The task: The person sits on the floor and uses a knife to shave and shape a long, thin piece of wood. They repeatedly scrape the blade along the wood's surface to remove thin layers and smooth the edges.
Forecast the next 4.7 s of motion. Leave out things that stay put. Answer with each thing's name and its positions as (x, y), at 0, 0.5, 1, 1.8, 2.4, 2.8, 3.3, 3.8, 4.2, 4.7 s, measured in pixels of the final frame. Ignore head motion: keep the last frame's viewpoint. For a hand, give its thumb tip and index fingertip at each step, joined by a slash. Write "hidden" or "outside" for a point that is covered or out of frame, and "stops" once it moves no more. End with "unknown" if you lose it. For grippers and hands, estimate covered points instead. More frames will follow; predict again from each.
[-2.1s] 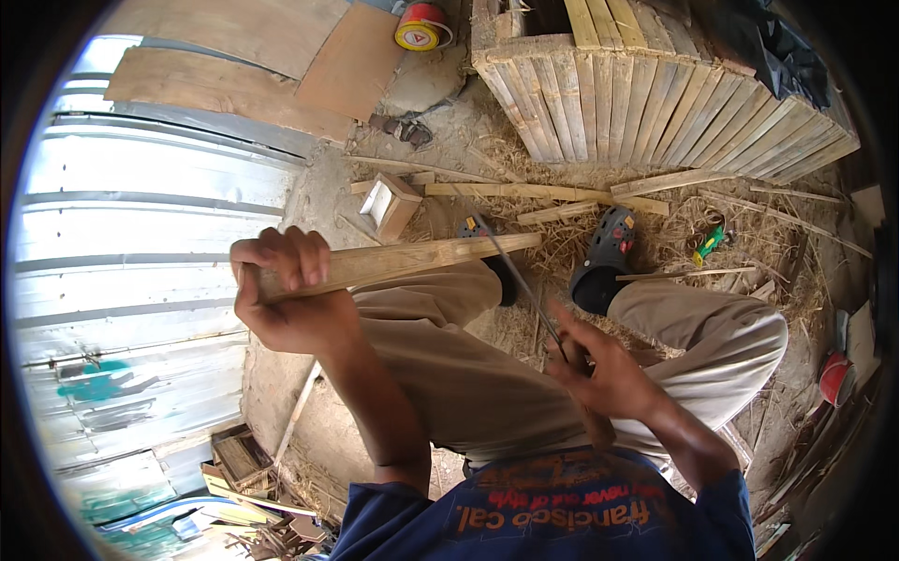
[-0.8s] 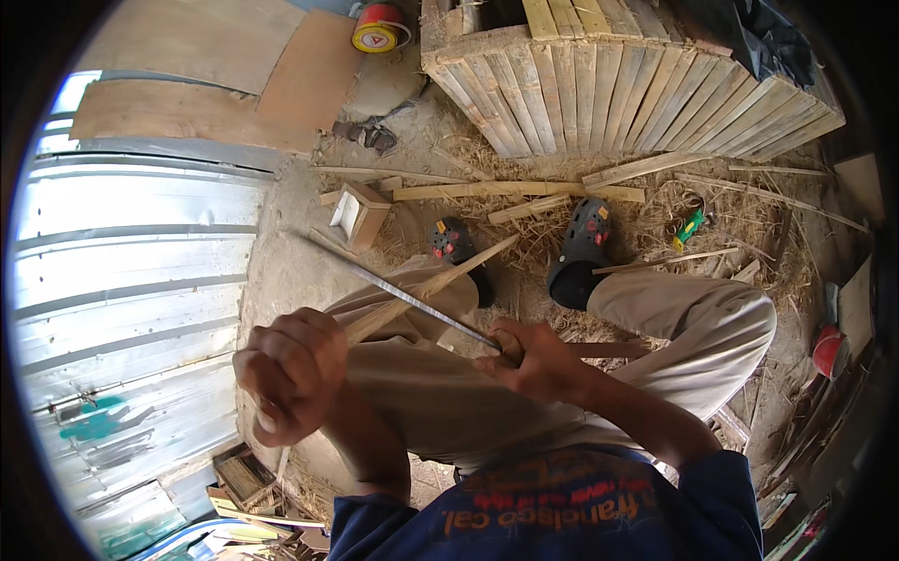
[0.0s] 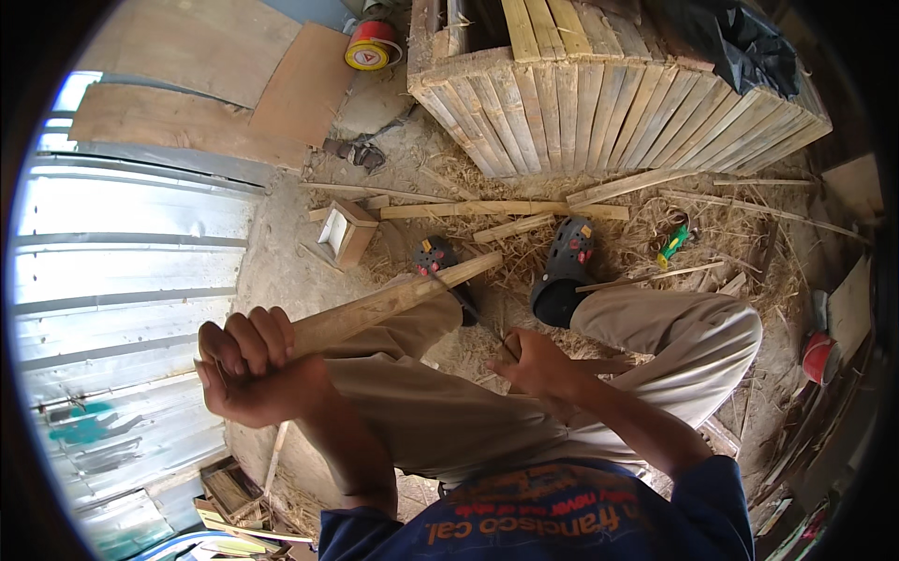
long thin bamboo slat: (386, 302) (390, 305) (395, 296) (396, 300) (393, 299) (385, 299) (384, 304) (327, 317) (356, 328) (406, 284)
long knife with wooden handle: (480, 320) (492, 322) (494, 327) (469, 316) (450, 335) (410, 333) (422, 330) (430, 286) (491, 281) (608, 264)
left hand: (194, 364)/(235, 370) (214, 394)/(243, 382) (201, 367)/(238, 364) (215, 376)/(252, 386) (205, 354)/(242, 369) (197, 363)/(241, 365) (217, 357)/(247, 367) (223, 352)/(238, 314) (212, 377)/(269, 382) (172, 405)/(204, 424)
right hand: (491, 364)/(506, 350) (488, 370)/(514, 372) (506, 348)/(523, 359) (467, 347)/(478, 363) (458, 360)/(472, 373) (462, 360)/(474, 369) (459, 367)/(470, 380) (461, 344)/(466, 350) (488, 318)/(494, 331) (592, 268)/(575, 274)

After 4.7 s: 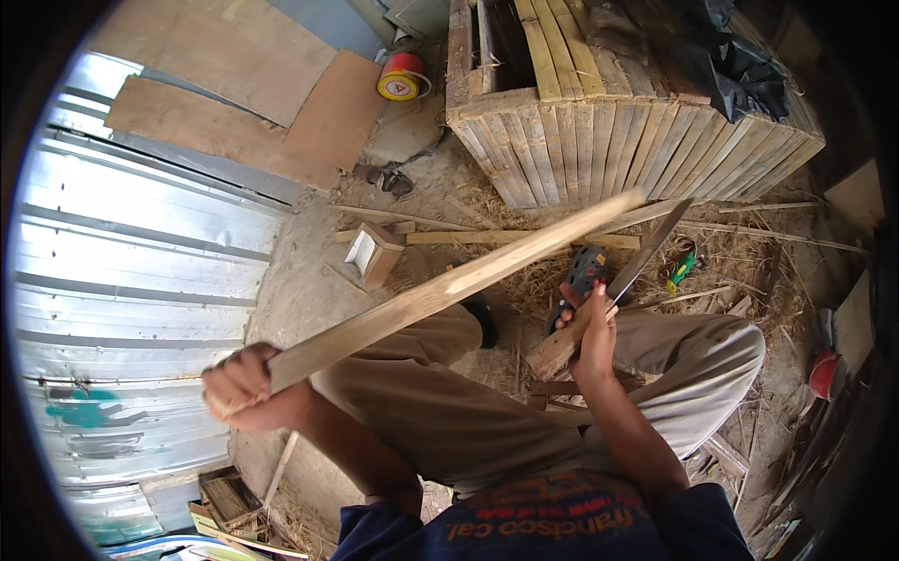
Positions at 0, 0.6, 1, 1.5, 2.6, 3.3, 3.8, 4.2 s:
long thin bamboo slat: (442, 290) (579, 265) (632, 149) (165, 129) (200, 132) (188, 144) (189, 157) (194, 151)
long knife with wooden handle: (620, 283) (733, 272) (709, 168) (560, 279) (528, 240) (471, 261) (529, 247) (502, 258)
left hand: (205, 382)/(235, 405) (271, 289)/(271, 266) (586, 282)/(588, 265) (116, 167)/(177, 105) (149, 184)/(234, 122) (151, 181)/(233, 120) (154, 200)/(235, 138) (155, 200)/(241, 129)
right hand: (605, 287)/(589, 294) (719, 247)/(709, 247) (635, 226)/(639, 221) (562, 338)/(561, 331) (534, 269)/(537, 222) (501, 330)/(499, 253) (538, 280)/(541, 227) (512, 301)/(517, 237)

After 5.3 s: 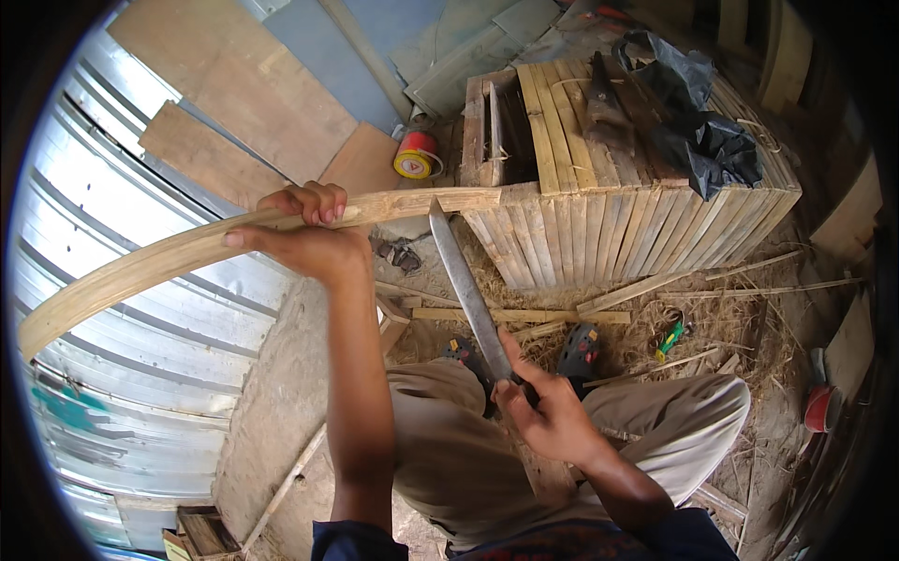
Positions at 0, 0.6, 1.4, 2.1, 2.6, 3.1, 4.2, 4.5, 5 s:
long thin bamboo slat: (250, 227) (251, 225) (259, 221) (422, 231) (492, 296) (483, 293) (430, 346) (413, 361) (439, 366)
long knife with wooden handle: (486, 337) (523, 325) (520, 324) (620, 328) (624, 343) (617, 347) (588, 349) (493, 345) (371, 301)
left hand: (217, 258)/(292, 213) (216, 255)/(284, 208) (217, 252)/(281, 206) (409, 209)/(426, 214) (496, 310)/(501, 305) (492, 307)/(500, 297) (323, 322)/(372, 297) (287, 329)/(323, 303) (368, 347)/(379, 368)
right hand: (507, 403)/(504, 343) (527, 352)/(529, 308) (529, 351)/(531, 307) (609, 373)/(621, 350) (602, 373)/(620, 345) (599, 378)/(620, 350) (579, 379)/(580, 366) (513, 400)/(500, 389) (452, 418)/(442, 338)

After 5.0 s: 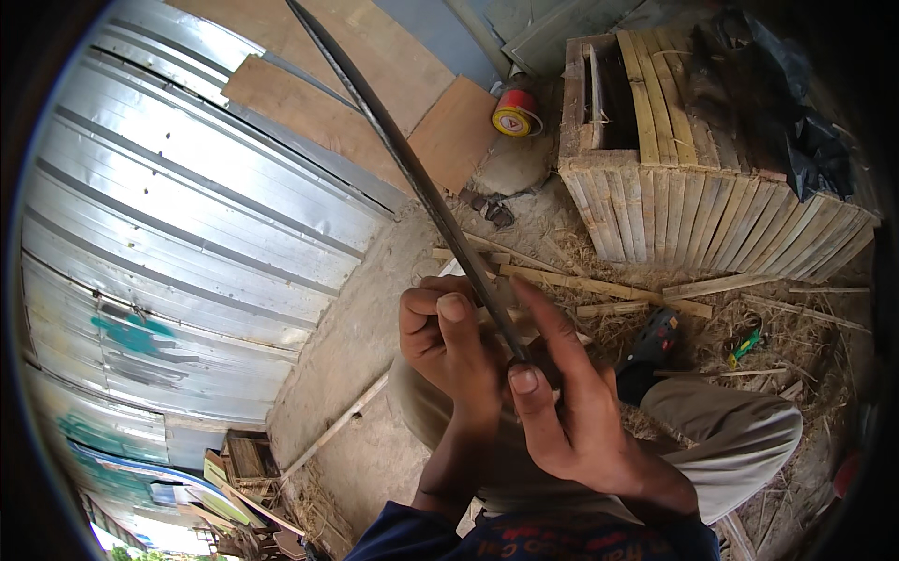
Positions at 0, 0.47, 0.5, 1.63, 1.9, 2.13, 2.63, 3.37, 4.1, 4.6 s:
long thin bamboo slat: (517, 320) (549, 332) (548, 332) (527, 334) (530, 333) (541, 317) (522, 321) (512, 328) (493, 326) (492, 325)
long knife with wooden handle: (457, 241) (438, 263) (434, 263) (463, 279) (522, 269) (550, 270) (530, 294) (515, 325) (508, 345) (544, 356)
left hand: (447, 289)/(455, 313) (445, 311)/(465, 302) (444, 315)/(464, 306) (438, 291)/(451, 332) (469, 283)/(474, 338) (476, 264)/(478, 326) (416, 284)/(441, 322) (365, 300)/(393, 311) (338, 304)/(370, 302) (330, 302)/(378, 302)
right hand: (520, 375)/(525, 290) (515, 385)/(515, 295) (514, 386)/(515, 297) (521, 392)/(554, 307) (545, 399)/(568, 318) (577, 422)/(593, 324) (542, 379)/(559, 333) (535, 395)/(527, 402) (532, 389)/(526, 402) (544, 389)/(538, 403)

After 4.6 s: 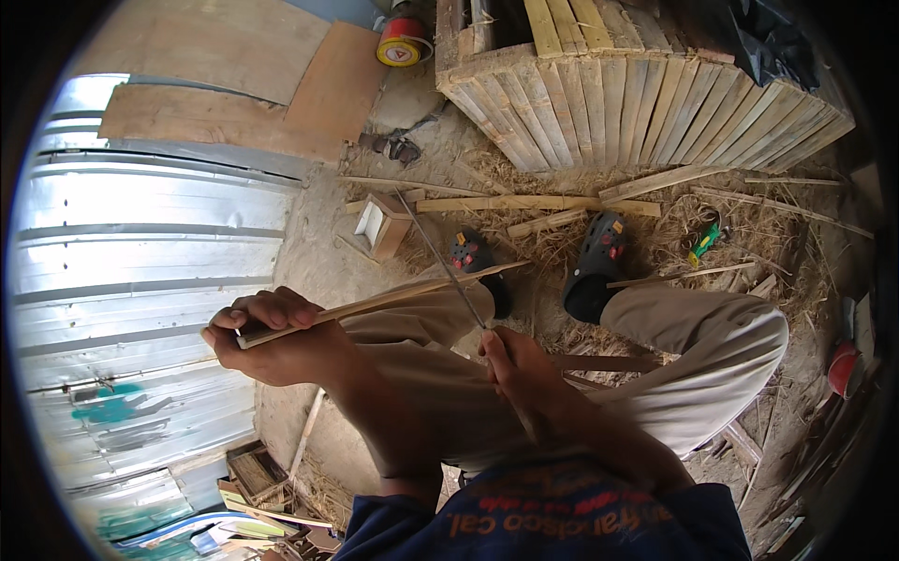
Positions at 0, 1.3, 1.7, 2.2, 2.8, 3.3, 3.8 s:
long thin bamboo slat: (379, 300) (384, 286) (384, 285) (385, 280) (390, 282) (399, 279) (395, 285)
long knife with wooden handle: (469, 304) (496, 328) (520, 311) (511, 313) (481, 321) (535, 307) (556, 315)
left hand: (200, 338)/(239, 322) (195, 319)/(229, 296) (194, 318)/(238, 301) (197, 309)/(229, 285) (206, 303)/(252, 305) (207, 300)/(256, 311) (207, 308)/(262, 324)
right hand: (477, 343)/(478, 357) (510, 325)/(515, 344) (516, 322)/(521, 344) (518, 319)/(528, 342) (510, 338)/(513, 353) (538, 311)/(543, 340) (551, 308)/(557, 335)

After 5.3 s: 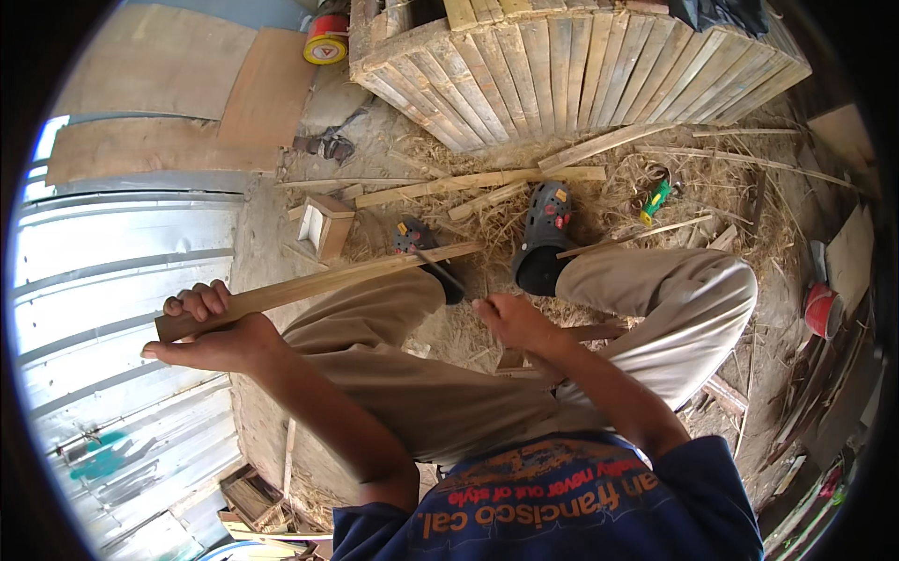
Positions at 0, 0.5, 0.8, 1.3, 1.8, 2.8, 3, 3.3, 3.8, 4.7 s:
long knife with wooden handle: (468, 295) (455, 298) (464, 302) (490, 299) (499, 293) (520, 291) (508, 292) (523, 287) (524, 287) (477, 304)
left hand: (145, 355)/(184, 314) (151, 348)/(189, 317) (147, 333)/(188, 313) (149, 316)/(179, 302) (155, 307)/(179, 289) (160, 321)/(186, 307) (161, 325)/(186, 308) (164, 324)/(189, 309) (164, 332)/(190, 312) (164, 361)/(200, 332)
right hand: (480, 302)/(495, 318) (473, 299)/(485, 316) (479, 298)/(492, 316) (486, 297)/(495, 313) (491, 299)/(502, 320) (506, 287)/(521, 309) (507, 288)/(521, 308) (513, 289)/(525, 305) (517, 286)/(530, 303) (490, 307)/(498, 322)

